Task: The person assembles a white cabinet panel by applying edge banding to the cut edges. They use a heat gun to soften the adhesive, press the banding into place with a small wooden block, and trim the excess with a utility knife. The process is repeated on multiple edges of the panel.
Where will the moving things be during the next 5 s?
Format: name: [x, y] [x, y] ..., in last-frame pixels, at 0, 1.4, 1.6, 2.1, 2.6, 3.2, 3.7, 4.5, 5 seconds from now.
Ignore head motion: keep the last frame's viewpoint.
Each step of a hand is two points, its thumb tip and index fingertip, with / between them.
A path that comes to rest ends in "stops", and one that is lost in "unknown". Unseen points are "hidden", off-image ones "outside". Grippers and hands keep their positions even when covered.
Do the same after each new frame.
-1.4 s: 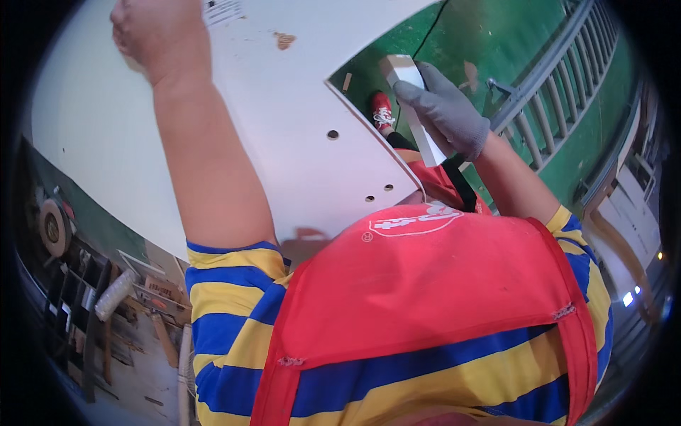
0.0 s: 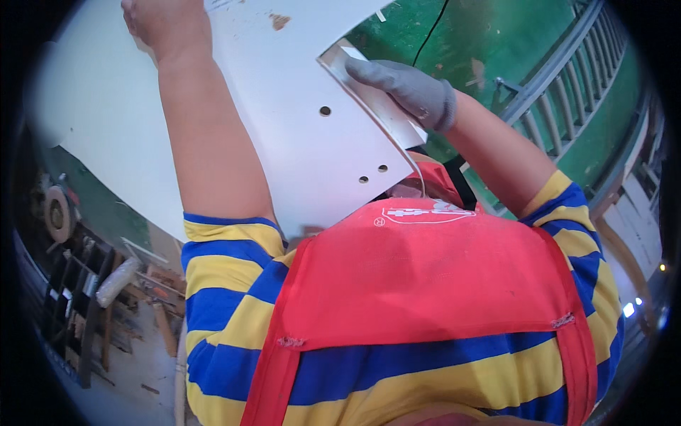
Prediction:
small white-faced wooden block: [375, 98] [436, 73] [399, 30] outside outside outside hidden hidden hidden
red heat gun: hidden hidden hidden hidden hidden [535, 94] [467, 182] [483, 139] [460, 189]
left hand: outside [248, 102]/[182, 107] [415, 155]/[322, 138] [409, 179]/[358, 173] [421, 186]/[413, 193] [404, 190]/[394, 190] [328, 181]/[330, 163] [300, 191]/[310, 174] [309, 189]/[317, 171]
right hand: [342, 63]/[328, 97] [385, 54]/[385, 5] unknown

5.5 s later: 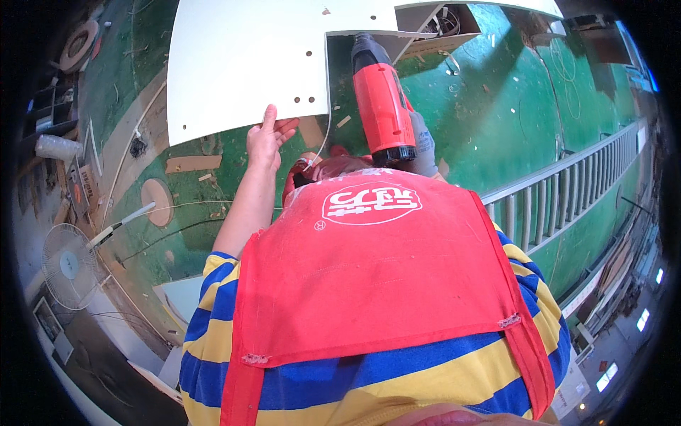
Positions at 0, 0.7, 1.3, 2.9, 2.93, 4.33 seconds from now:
red heat gun: [382, 101] [407, 102] [381, 102] [406, 102] [406, 102] [368, 102]
right hand: [397, 115]/[391, 112] [410, 134]/[417, 118] [396, 126]/[395, 112] [414, 132]/[415, 121] [414, 132]/[415, 120] [394, 114]/[387, 105]

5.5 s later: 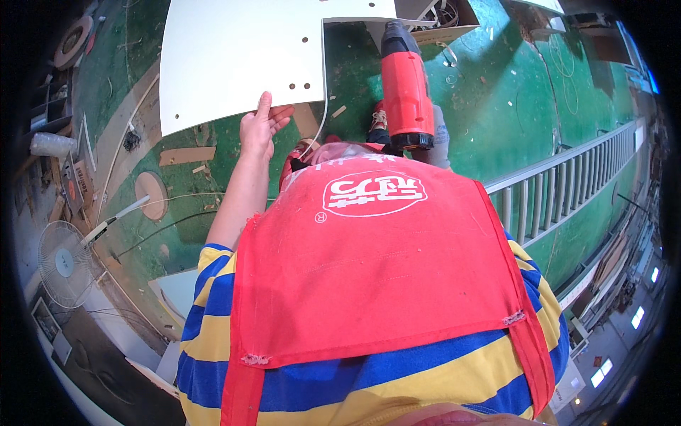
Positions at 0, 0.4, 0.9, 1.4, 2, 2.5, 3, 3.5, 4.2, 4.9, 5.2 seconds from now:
red heat gun: [405, 87] [390, 88] [371, 86] [383, 86] [405, 88] [382, 87] [377, 88] [408, 91] [377, 89] [388, 87] [407, 90]
right hand: [417, 117]/[416, 104] [411, 105]/[401, 96] [390, 103]/[384, 94] [391, 110]/[392, 99] [416, 117]/[416, 105] [392, 110]/[390, 96] [396, 104]/[388, 98] [436, 112]/[423, 105] [395, 109]/[389, 101] [417, 98]/[399, 95] [419, 118]/[418, 104]

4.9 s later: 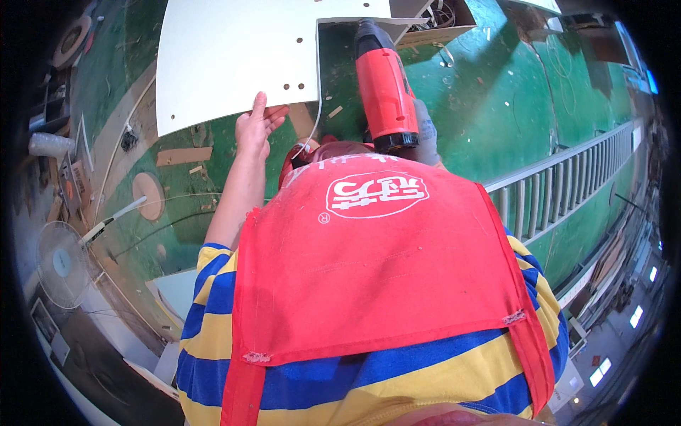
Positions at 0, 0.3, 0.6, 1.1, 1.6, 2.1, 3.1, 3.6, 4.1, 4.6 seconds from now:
small white-faced wooden block: hidden hidden hidden hidden hidden hidden [346, 66] [356, 38] stops
red heat gun: [384, 86] [403, 90] [396, 87] [364, 88] [393, 93] [465, 90] outside outside stops
left hand: [262, 91]/[272, 102] [262, 90]/[273, 102] [261, 92]/[273, 102] [261, 91]/[273, 101] [258, 93]/[269, 103] [272, 73]/[275, 88] [319, 45]/[319, 49] [333, 33]/[337, 41] [341, 22]/[330, 45] [339, 21]/[325, 38]
right hand: [413, 98]/[395, 95] [415, 118]/[414, 104] [400, 120]/[406, 103] [376, 119]/[378, 96] [398, 125]/[405, 104] [452, 119]/[456, 102] outside outside outside outside/[349, 5]

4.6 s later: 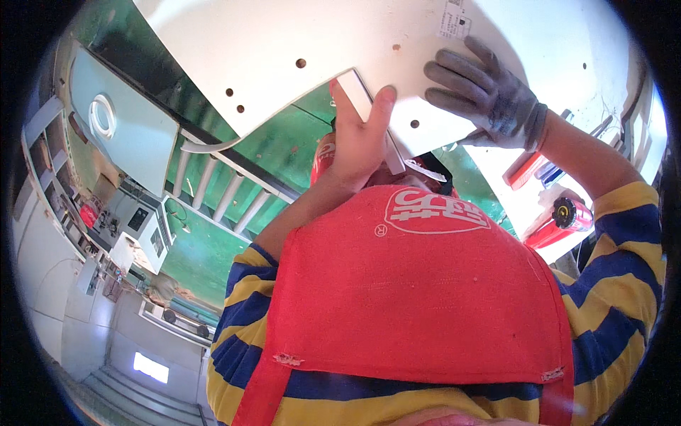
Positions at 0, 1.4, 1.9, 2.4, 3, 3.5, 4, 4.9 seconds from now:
small white-faced wooden block: [371, 119] [319, 87] [328, 74] [323, 91] [321, 96] [317, 93] [317, 76] [311, 87]
left hand: [389, 89]/[364, 69] [341, 33]/[319, 32] [341, 16]/[332, 23] [318, 91]/[350, 93] [318, 94]/[347, 91] [334, 92]/[316, 79] [278, 52]/[307, 44] [287, 40]/[318, 42]
right hand: [457, 150]/[426, 91] [408, 124]/[377, 61] [391, 122]/[354, 75] [419, 102]/[390, 56] [412, 85]/[383, 59] [419, 102]/[386, 55] [412, 117]/[387, 52] [403, 111]/[382, 38]

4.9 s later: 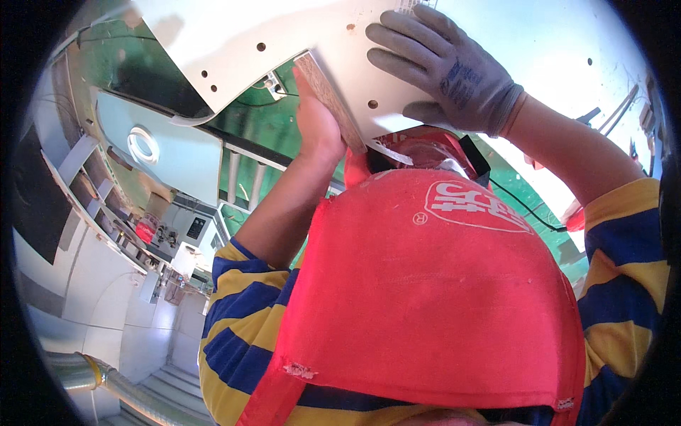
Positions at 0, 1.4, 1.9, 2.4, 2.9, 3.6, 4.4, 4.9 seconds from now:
small white-faced wooden block: [330, 102] [341, 88] [341, 86] [332, 99] [336, 92] [361, 112] [362, 122] [365, 115]
left hand: [295, 67]/[327, 57] [312, 71]/[324, 56] [308, 60]/[342, 46] [300, 66]/[327, 55] [304, 62]/[343, 41] [318, 94]/[365, 92] [320, 92]/[368, 75] [335, 87]/[366, 69]
right hand: [415, 117]/[377, 52] [420, 98]/[383, 42] [421, 95]/[382, 43] [413, 103]/[375, 48] [417, 98]/[380, 46] [419, 87]/[388, 36] [417, 91]/[379, 44] [422, 84]/[378, 41]

